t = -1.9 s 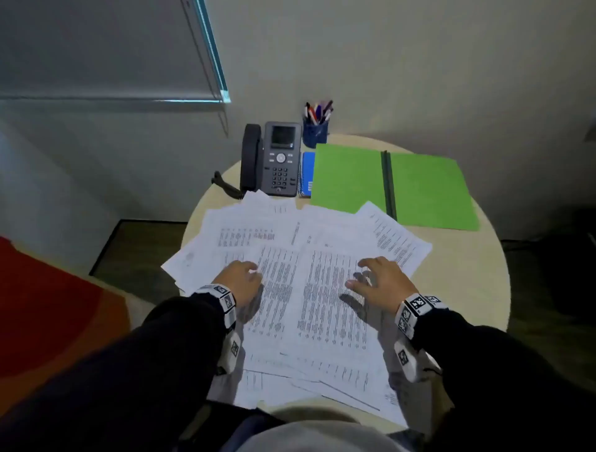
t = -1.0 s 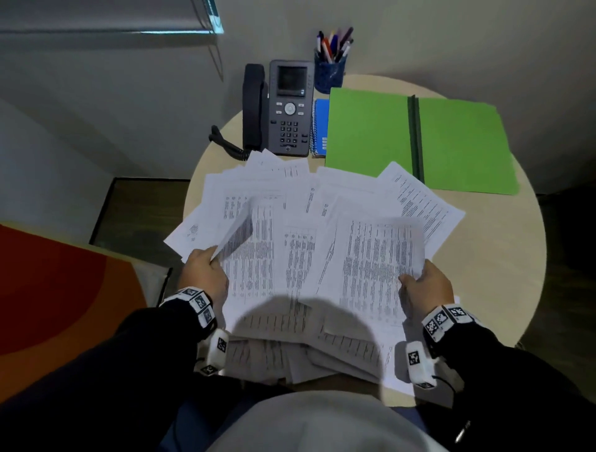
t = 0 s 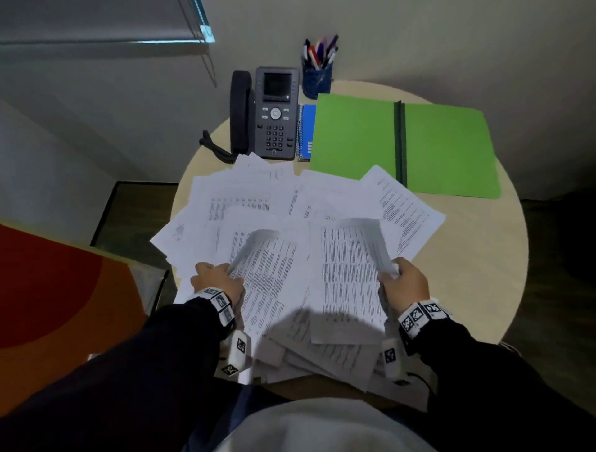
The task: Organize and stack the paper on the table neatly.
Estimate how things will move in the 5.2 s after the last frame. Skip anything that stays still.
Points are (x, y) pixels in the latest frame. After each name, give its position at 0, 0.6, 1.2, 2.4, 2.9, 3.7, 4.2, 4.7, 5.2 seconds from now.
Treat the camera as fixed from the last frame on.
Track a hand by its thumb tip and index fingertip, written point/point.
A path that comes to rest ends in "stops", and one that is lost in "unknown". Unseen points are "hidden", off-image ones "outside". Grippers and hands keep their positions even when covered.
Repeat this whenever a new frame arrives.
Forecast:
stack of printed sheets: (349, 278) (345, 271) (347, 252) (335, 233) (331, 269) (348, 265) (347, 267) (369, 252) (365, 234)
bunch of printed sheets: (265, 282) (249, 270) (249, 277) (240, 258) (239, 262) (244, 274) (250, 278) (238, 254) (221, 243)
left hand: (237, 279)/(231, 276) (222, 266)/(214, 257) (229, 271)/(221, 275) (217, 258)/(217, 264) (212, 261)/(214, 256) (204, 267)/(207, 262) (215, 264)/(211, 260) (206, 250)/(193, 227) (196, 239)/(183, 253)
right hand: (387, 272)/(387, 270) (375, 262)/(384, 263) (382, 251)/(400, 236) (355, 239)/(360, 240) (369, 275)/(375, 269) (380, 278)/(402, 248) (379, 277)/(392, 260) (395, 272)/(396, 266) (396, 244)/(405, 247)

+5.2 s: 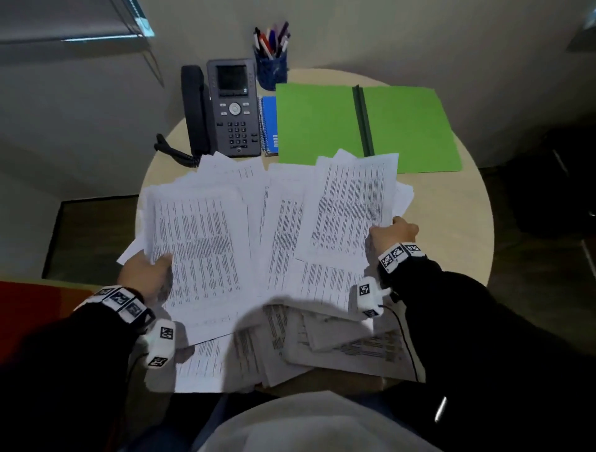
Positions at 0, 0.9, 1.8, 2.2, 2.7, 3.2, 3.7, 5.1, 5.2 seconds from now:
stack of printed sheets: (345, 222) (294, 251) (298, 248) (324, 212) (332, 160) (271, 235) (264, 211) (273, 215) (270, 221)
bunch of printed sheets: (197, 253) (191, 272) (200, 273) (182, 256) (199, 231) hidden hidden hidden hidden
left hand: (168, 254)/(156, 270) (160, 274)/(155, 282) (170, 276)/(164, 281) (146, 257)/(146, 257) (167, 234)/(172, 230) (237, 243)/(234, 245) (235, 225)/(207, 210) (233, 236)/(227, 228) (238, 243)/(230, 236)
right hand: (375, 228)/(384, 229) (334, 248)/(334, 235) (331, 236)/(335, 227) (355, 213)/(359, 201) (366, 176)/(364, 158) (306, 240)/(306, 222) (303, 220)/(316, 193) (318, 241)/(314, 221) (318, 245)/(313, 228)

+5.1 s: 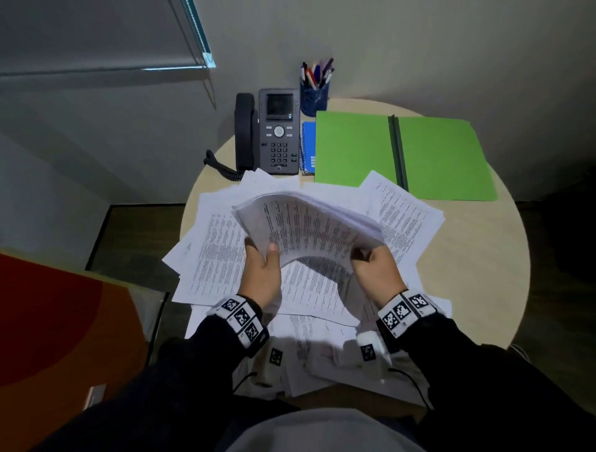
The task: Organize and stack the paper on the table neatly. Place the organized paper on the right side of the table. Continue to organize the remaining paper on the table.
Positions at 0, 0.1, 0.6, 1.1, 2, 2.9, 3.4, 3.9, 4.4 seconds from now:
stack of printed sheets: (309, 228) (306, 233) (410, 216) (514, 248) (470, 247) stops
bunch of printed sheets: hidden hidden hidden (326, 256) (326, 256) (358, 274) (344, 281) (326, 282) (327, 273)
bunch of printed sheets: (214, 252) (214, 252) (214, 252) (214, 252) (214, 252) (229, 248) (246, 284) (244, 252) (237, 247)
left hand: (272, 244)/(267, 236) (275, 252)/(269, 244) (349, 228)/(346, 223) (454, 252)/(441, 251) (250, 263)/(254, 263) (196, 258)/(199, 255) (220, 273)/(218, 282) (219, 246)/(207, 256) (213, 248)/(197, 243)
right hand: (350, 256)/(348, 237) (350, 260)/(346, 244) (437, 238)/(437, 224) (535, 266)/(529, 259) (356, 254)/(368, 249) (384, 284)/(413, 247) (365, 276)/(366, 268) (354, 259)/(358, 248) (362, 261)/(372, 207)

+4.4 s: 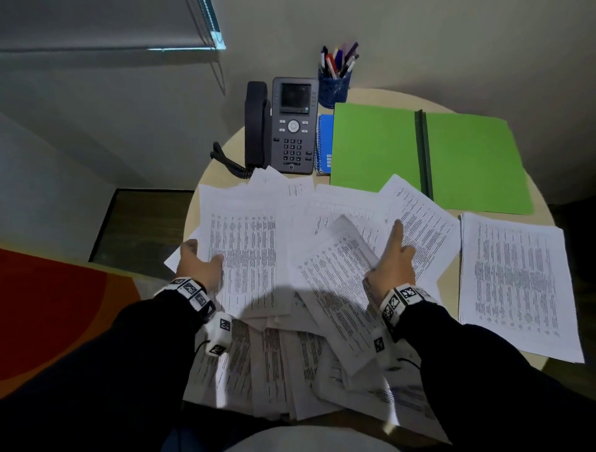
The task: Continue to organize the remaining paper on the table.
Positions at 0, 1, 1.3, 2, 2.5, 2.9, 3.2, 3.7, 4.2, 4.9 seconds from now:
bunch of printed sheets: (340, 289) (332, 285) (332, 280) (329, 280) (330, 281) (332, 280) (338, 274) (326, 282) (349, 290) (344, 289)
bunch of printed sheets: (244, 252) (259, 264) (222, 253) (184, 232) (226, 260) (156, 238) (107, 229) (189, 208) (271, 252) (276, 264)
left hand: (218, 254)/(201, 247) (232, 263)/(226, 263) (204, 265)/(196, 267) (161, 245)/(163, 245) (196, 262)/(199, 265) (133, 253)/(131, 249) (95, 247)/(56, 249) (189, 223)/(197, 207) (250, 258)/(229, 245) (251, 265)/(239, 260)
right hand: (378, 278)/(394, 220) (364, 260)/(360, 248) (366, 263)/(361, 249) (367, 261)/(365, 243) (366, 262)/(366, 243) (367, 263)/(384, 218) (360, 259)/(365, 254) (367, 276)/(358, 259) (365, 280)/(357, 261) (365, 279)/(355, 266)

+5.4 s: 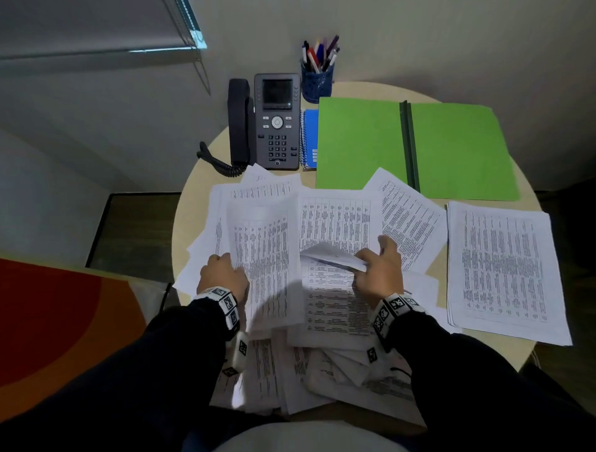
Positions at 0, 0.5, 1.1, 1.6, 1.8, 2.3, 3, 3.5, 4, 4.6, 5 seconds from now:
bunch of printed sheets: (335, 280) (355, 273) (398, 268) (387, 300) (389, 298) (389, 301) (383, 297) (350, 271) (315, 299) (348, 291) (365, 286)
bunch of printed sheets: (265, 261) (261, 274) (232, 263) (255, 254) (251, 251) (251, 203) (265, 277) (292, 284) hidden hidden hidden
bunch of printed sheets: hidden hidden hidden hidden hidden hidden hidden hidden hidden (290, 249) (296, 259)
left hand: (239, 266)/(229, 266) (235, 276)/(229, 277) (227, 265)/(228, 256) (237, 257)/(237, 237) (233, 251)/(238, 259) (224, 207)/(225, 195) (222, 280)/(223, 262) (258, 280)/(254, 266) (273, 269)/(265, 266) (274, 265)/(272, 256) (283, 259)/(282, 257)
right hand: (362, 275)/(355, 262) (382, 252)/(389, 254) (429, 248)/(427, 244) (417, 281)/(417, 276) (418, 281)/(418, 276) (420, 277)/(421, 273) (408, 278)/(409, 275) (362, 269)/(361, 271) (355, 274)/(363, 288) (381, 284)/(383, 270) (401, 282)/(402, 268)

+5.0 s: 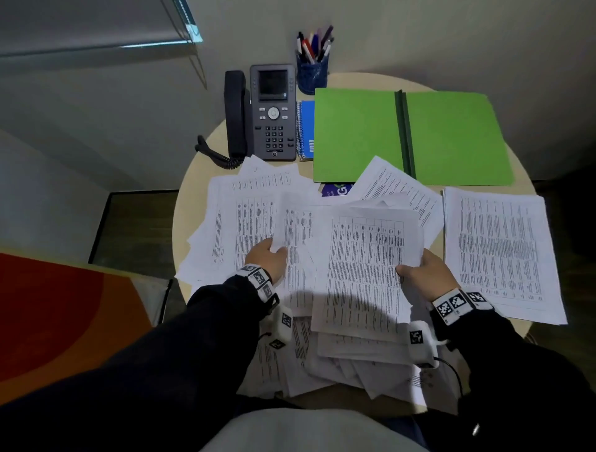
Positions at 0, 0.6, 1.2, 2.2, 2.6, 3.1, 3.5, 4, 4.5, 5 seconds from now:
bunch of printed sheets: (363, 272) (364, 272) (356, 264) (361, 262) (363, 262) (377, 244) (376, 264) (346, 290) (354, 284) (359, 249)
bunch of printed sheets: (294, 247) (276, 261) (263, 260) (262, 268) (263, 267) (267, 260) (272, 260) (248, 253) (240, 257) (244, 301)
left hand: (282, 247)/(281, 246) (248, 261)/(241, 264) (227, 263)/(219, 255) (233, 268)/(218, 255) (235, 257)/(208, 258) (239, 256)/(227, 254) (236, 259)/(228, 260) (223, 248)/(216, 248) (209, 251)/(206, 242) (211, 286)/(196, 265)
right hand: (398, 266)/(399, 253) (401, 263)/(401, 253) (395, 244)/(396, 233) (401, 249)/(401, 242) (404, 250)/(408, 234) (407, 235)/(410, 227) (409, 253)/(411, 244) (382, 266)/(379, 258) (392, 263)/(389, 258) (398, 239)/(405, 234)

